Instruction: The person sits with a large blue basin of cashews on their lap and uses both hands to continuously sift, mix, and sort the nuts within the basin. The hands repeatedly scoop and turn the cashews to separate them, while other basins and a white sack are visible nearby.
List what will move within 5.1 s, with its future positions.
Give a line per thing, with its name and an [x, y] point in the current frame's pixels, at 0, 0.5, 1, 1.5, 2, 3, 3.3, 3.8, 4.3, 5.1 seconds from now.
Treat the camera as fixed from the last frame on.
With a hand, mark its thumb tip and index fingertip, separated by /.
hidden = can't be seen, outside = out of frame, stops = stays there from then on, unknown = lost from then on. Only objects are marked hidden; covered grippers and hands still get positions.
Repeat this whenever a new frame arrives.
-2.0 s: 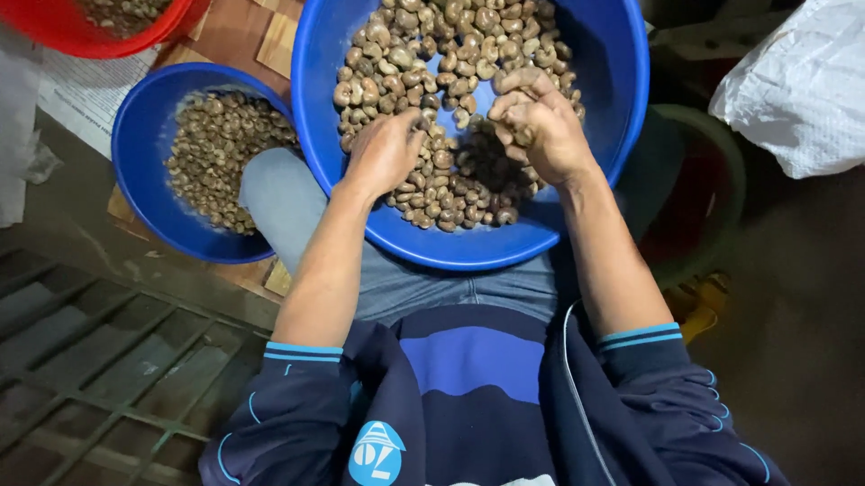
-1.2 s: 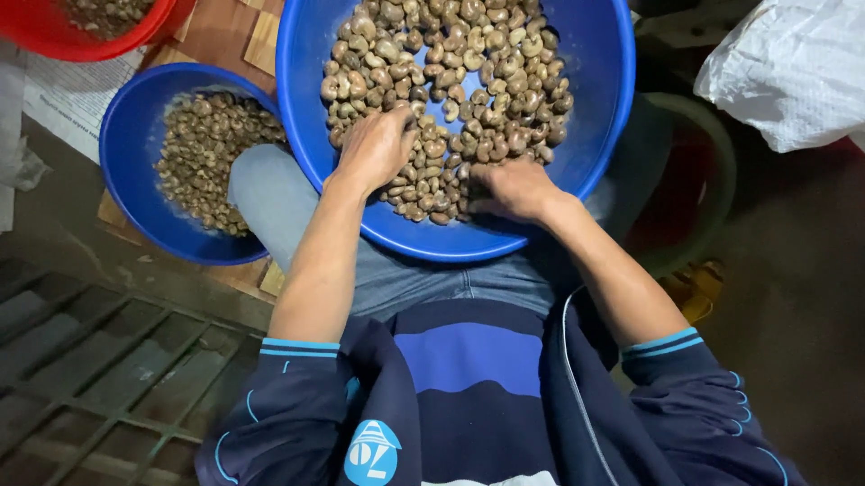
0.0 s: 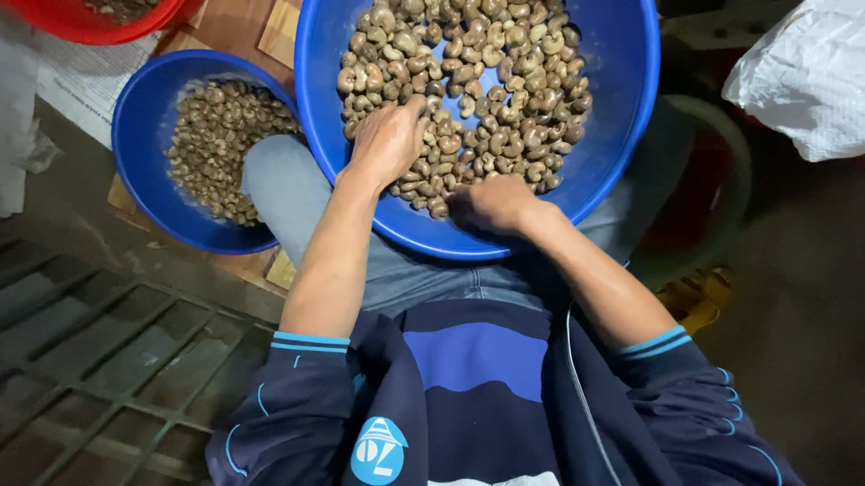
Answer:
left hand: [420, 121]/[416, 121] [424, 128]/[418, 127] [421, 128]/[417, 126] [406, 96]/[404, 89] [412, 133]/[402, 124] [395, 98]/[386, 96] [399, 93]/[389, 87] [410, 131]/[407, 126] [390, 126]/[394, 120] [384, 126]/[384, 122]
right hand: [465, 222]/[478, 211] [488, 181]/[494, 158] [452, 190]/[454, 165] [422, 172]/[439, 145] [484, 149]/[494, 140] [472, 115]/[477, 74] [424, 176]/[406, 133] [453, 188]/[439, 153] [424, 196]/[418, 175] [425, 165]/[434, 149]

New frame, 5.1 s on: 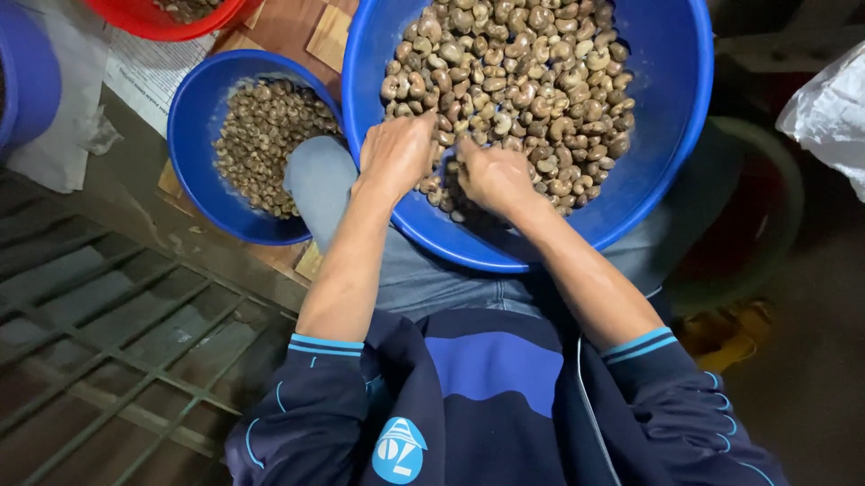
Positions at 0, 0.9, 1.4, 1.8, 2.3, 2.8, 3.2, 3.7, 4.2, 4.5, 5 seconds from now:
pile of raw cashews: [508, 97] [505, 103] [507, 101] [507, 100] [507, 103] [510, 103] [507, 102] [510, 102] [507, 108] [516, 106] [531, 103]
handful of cashews: hidden hidden hidden hidden hidden hidden hidden hidden hidden [524, 128] [542, 115]
left hand: [425, 138]/[425, 134] [446, 159]/[452, 147] [420, 126]/[419, 120] [430, 95]/[425, 85] [429, 103]/[423, 96] [438, 103]/[437, 102] [443, 148]/[444, 152] [429, 112]/[429, 98] [433, 100]/[426, 74] [470, 153]/[475, 135] [454, 127]/[454, 175]
right hand: [461, 177]/[472, 162] [487, 175]/[500, 156] [470, 198]/[484, 185] [447, 176]/[447, 152] [486, 211]/[479, 192] [506, 176]/[515, 172] [476, 135]/[476, 133] [464, 142]/[475, 132] [463, 152]/[473, 140] [534, 86]/[531, 92] [562, 61]/[546, 65]

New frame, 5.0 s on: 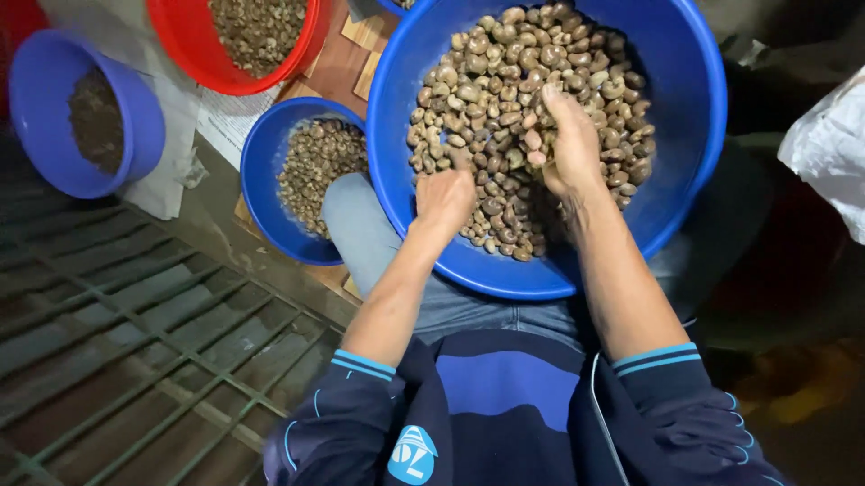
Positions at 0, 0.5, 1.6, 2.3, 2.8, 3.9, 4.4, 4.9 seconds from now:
pile of raw cashews: [530, 128] [538, 126] [504, 126] [519, 122] [516, 128] [511, 128] [514, 131] [540, 153]
handful of cashews: [538, 140] [550, 135] hidden hidden hidden hidden [514, 175] [547, 192]
left hand: [460, 154]/[464, 198] [479, 147]/[482, 122] [366, 99]/[387, 103] [423, 120]/[426, 104] [452, 157]/[450, 139] [461, 141]/[467, 123] [519, 155]/[526, 144] [486, 115]/[468, 75]
right hand: [551, 89]/[540, 92] [559, 90]/[551, 94] [456, 207]/[452, 188] [467, 225]/[450, 193] [471, 222]/[479, 214] [469, 214]/[478, 206] [527, 136]/[499, 150] [571, 150]/[538, 163]

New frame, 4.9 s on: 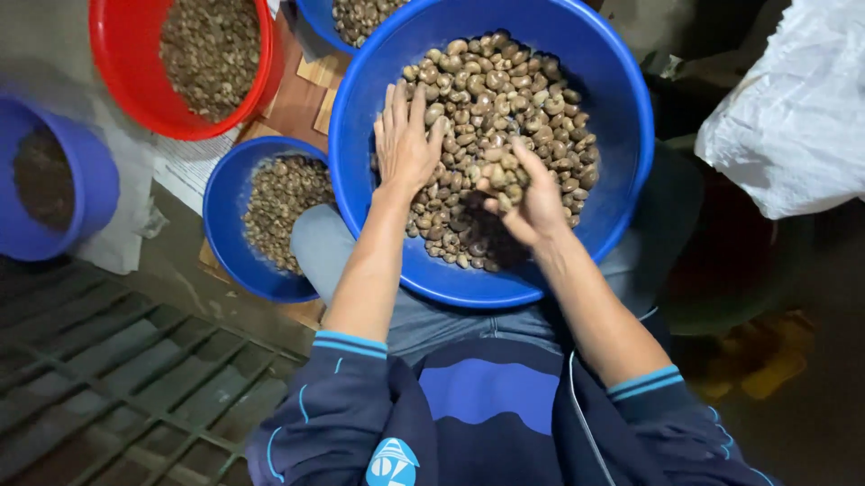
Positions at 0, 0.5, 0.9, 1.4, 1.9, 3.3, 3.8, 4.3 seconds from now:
pile of raw cashews: [493, 149] [494, 147] [489, 147] [476, 145] [459, 140] [456, 129] [463, 130] [474, 130]
handful of cashews: [504, 180] [749, 234] hidden hidden hidden hidden hidden hidden
left hand: [440, 121]/[419, 87] [525, 184]/[520, 133] [435, 182]/[430, 155] [423, 163]/[409, 137] [411, 148]/[397, 128] [366, 106]/[364, 96] [338, 96]/[337, 84] [335, 98]/[334, 86]
right hand: [519, 138]/[492, 154] [797, 220]/[780, 204] [737, 242]/[740, 232] [522, 136]/[536, 92] [421, 155]/[422, 111] [422, 110]/[443, 55] [417, 90]/[412, 55] [410, 99]/[403, 56]

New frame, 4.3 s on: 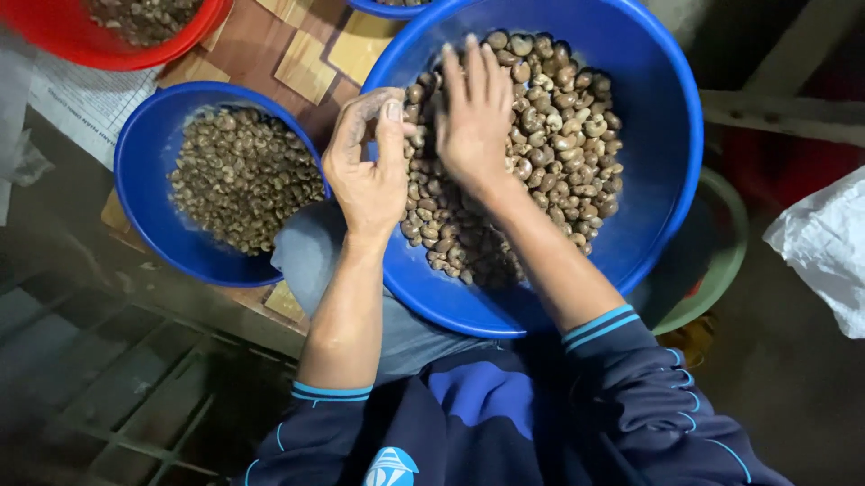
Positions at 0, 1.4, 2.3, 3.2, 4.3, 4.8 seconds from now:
pile of raw cashews: [511, 155] [524, 186] [529, 190] [517, 184] [528, 187] [545, 179]
left hand: [392, 114]/[395, 98] [452, 164]/[451, 148] [468, 193]/[469, 175] [493, 177]/[488, 173] [557, 159]/[561, 151] [553, 142]/[556, 125]
right hand: [440, 97]/[450, 47] [520, 286]/[512, 254] [515, 285]/[520, 264] [558, 199]/[568, 197] [560, 196]/[561, 196] [540, 226]/[535, 222]

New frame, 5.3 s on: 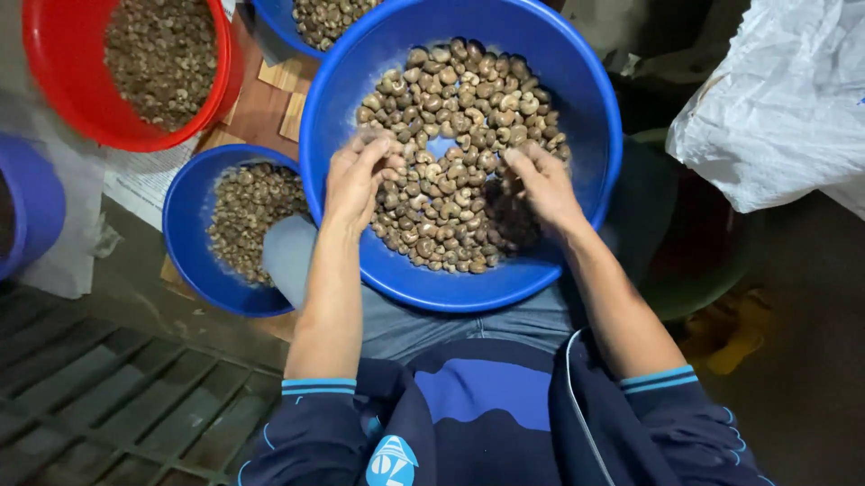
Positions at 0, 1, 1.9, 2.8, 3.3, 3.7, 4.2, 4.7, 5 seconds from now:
left hand: [384, 140]/[390, 137] [394, 151]/[403, 141] [413, 114]/[425, 92] [414, 113]/[410, 91] [410, 105]/[397, 84] [398, 89]/[404, 87] [426, 99]/[423, 84] [416, 96]/[402, 95] [416, 116]/[405, 96]
right hand: [514, 155]/[509, 166] [504, 105]/[499, 120] [449, 183]/[449, 169] [453, 185]/[451, 163] [452, 185]/[450, 161] [449, 185]/[449, 163] [450, 184]/[449, 162] [453, 183]/[448, 161] [465, 163]/[471, 139]

